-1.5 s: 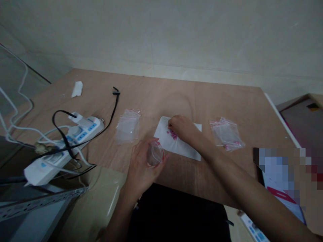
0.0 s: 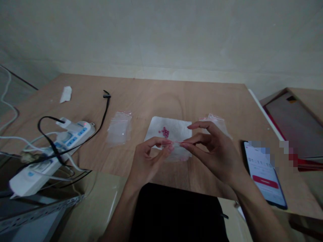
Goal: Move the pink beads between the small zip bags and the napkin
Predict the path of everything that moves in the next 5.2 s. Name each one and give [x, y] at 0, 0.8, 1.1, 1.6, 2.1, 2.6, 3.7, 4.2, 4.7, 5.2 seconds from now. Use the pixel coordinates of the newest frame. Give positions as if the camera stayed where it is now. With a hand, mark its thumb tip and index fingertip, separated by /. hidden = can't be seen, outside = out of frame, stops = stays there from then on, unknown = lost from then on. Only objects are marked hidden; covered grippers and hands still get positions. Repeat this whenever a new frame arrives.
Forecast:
small clear zip bag: [175, 151] [174, 155] [172, 149] [208, 131] [209, 129] stops
small clear zip bag: [119, 130] [119, 130] [119, 130] [121, 119] [123, 116] [145, 151] [164, 152] [172, 159] [180, 173] [178, 170]
left hand: [172, 145]/[171, 145] [175, 145]/[175, 145] [174, 146]/[175, 150] [135, 117]/[118, 112] [133, 117]/[121, 108] [164, 155]/[149, 137] [178, 161]/[163, 137] [182, 165]/[172, 147] [189, 179]/[183, 159] [168, 165]/[170, 164]
right hand: [182, 144]/[188, 128] [177, 143]/[178, 131] [182, 145]/[179, 137] [216, 117]/[218, 110] [195, 117]/[192, 112] [169, 132]/[165, 134] [164, 150]/[158, 150] [175, 158]/[167, 164] [185, 176]/[171, 179] [186, 176]/[187, 175]

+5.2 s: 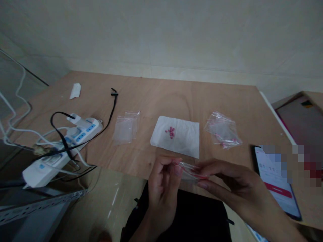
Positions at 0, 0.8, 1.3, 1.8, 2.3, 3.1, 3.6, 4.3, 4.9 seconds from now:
small clear zip bag: [188, 172] [187, 169] [187, 175] [188, 184] [215, 159] [220, 129] stops
small clear zip bag: [125, 129] [125, 129] [125, 129] [125, 129] [125, 129] [130, 122] [159, 146] [147, 146] [162, 147]
left hand: [178, 166]/[179, 165] [183, 168]/[183, 166] [185, 172]/[186, 172] [185, 179]/[183, 183] [149, 145]/[151, 149] [142, 123]/[128, 110] [172, 147]/[161, 129] [157, 145]/[149, 134] [173, 149]/[162, 135]
right hand: [196, 178]/[197, 177] [192, 168]/[187, 164] [191, 175]/[191, 178] [189, 180]/[190, 187] [230, 144]/[230, 138] [219, 109]/[215, 104] [165, 140]/[160, 140] [175, 133]/[172, 135] [169, 139]/[163, 141]

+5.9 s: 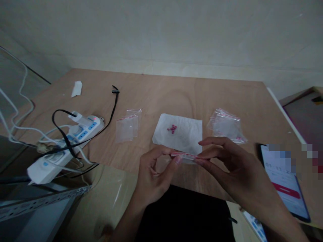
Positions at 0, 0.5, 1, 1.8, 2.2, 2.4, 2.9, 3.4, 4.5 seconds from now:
small clear zip bag: [184, 161] [189, 171] [185, 174] [228, 132] stops
small clear zip bag: [126, 130] [126, 130] [126, 130] [127, 122] [124, 123] [131, 131] [145, 144] [152, 143] [165, 145]
left hand: [179, 157]/[181, 158] [189, 167]/[189, 168] [182, 165]/[187, 170] [136, 123]/[121, 121] [135, 125]/[115, 114] [144, 131]/[125, 115] [156, 145]/[143, 128] [162, 145]/[151, 126] [179, 147]/[163, 125]
right hand: [195, 157]/[198, 143] [190, 164]/[192, 151] [197, 165]/[199, 159] [239, 121]/[241, 117] [220, 118]/[217, 114] [189, 124]/[184, 121] [174, 126]/[171, 129] [178, 126]/[175, 128] [168, 141]/[163, 141]

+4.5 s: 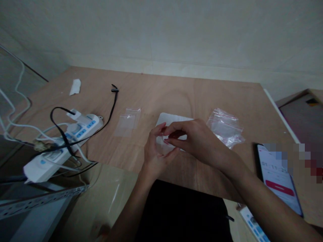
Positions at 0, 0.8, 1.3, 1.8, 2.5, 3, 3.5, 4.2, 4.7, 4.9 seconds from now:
small clear zip bag: [164, 144] [179, 161] [180, 166] [184, 172] [222, 137] stops
small clear zip bag: [125, 126] [125, 126] [125, 126] [125, 126] [127, 117] [141, 132] [151, 135] [155, 136] [160, 137] [165, 137]
left hand: [177, 146]/[163, 124] [177, 156]/[176, 158] [184, 166]/[184, 165] [180, 166]/[188, 174] [135, 117]/[123, 113] [149, 134]/[138, 118] [159, 137]/[150, 125] [165, 136]/[154, 126] [170, 140]/[162, 126] [175, 144]/[164, 124]
right hand: [167, 139]/[162, 139] [187, 158]/[185, 147] [182, 168]/[179, 170] [193, 166]/[181, 166] [225, 123]/[221, 119] [172, 128]/[169, 130] [173, 127]/[171, 130] [169, 132]/[171, 132] [162, 134]/[160, 136] [163, 141]/[163, 142]

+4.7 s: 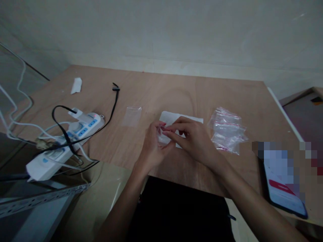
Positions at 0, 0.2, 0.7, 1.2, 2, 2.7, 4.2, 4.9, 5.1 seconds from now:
small clear zip bag: [164, 136] [168, 136] [178, 140] [187, 142] [196, 156] [228, 133] [233, 126] stops
small clear zip bag: [132, 117] [132, 117] [132, 117] [132, 117] [132, 117] [137, 111] [174, 135] [199, 141] [206, 150]
left hand: [173, 139]/[164, 125] [178, 143]/[167, 123] [171, 131]/[170, 134] [182, 135]/[181, 135] [193, 152]/[195, 155] [146, 110]/[132, 108] [187, 142]/[168, 121] [183, 128]/[179, 131] [186, 132]/[185, 136]
right hand: [165, 133]/[163, 134] [166, 140]/[166, 141] [185, 135]/[181, 137] [191, 138]/[190, 139] [200, 151]/[200, 146] [221, 115]/[219, 111] [176, 139]/[173, 136] [204, 129]/[197, 134] [205, 131]/[202, 135]

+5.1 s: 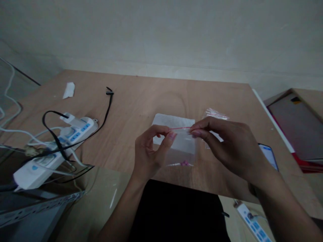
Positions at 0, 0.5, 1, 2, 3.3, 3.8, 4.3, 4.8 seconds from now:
small clear zip bag: [181, 147] [205, 157] [237, 183] [215, 145] [120, 125] [123, 121] [109, 125] [171, 123]
pile of filled zip bags: [215, 116] [215, 116] [215, 116] [215, 116] [122, 126] [127, 124] stops
left hand: [174, 132]/[173, 136] [185, 143]/[186, 148] [206, 161]/[204, 163] [167, 136]/[174, 150] [94, 158]/[99, 155] [130, 125]/[121, 117] [132, 131]/[114, 112] [171, 127]/[173, 128]
right hand: [191, 131]/[189, 135] [200, 144]/[206, 132] [211, 160]/[216, 150] [206, 127]/[204, 130] [124, 119]/[126, 104] [131, 115]/[131, 116] [130, 123]/[131, 127] [174, 133]/[164, 128]

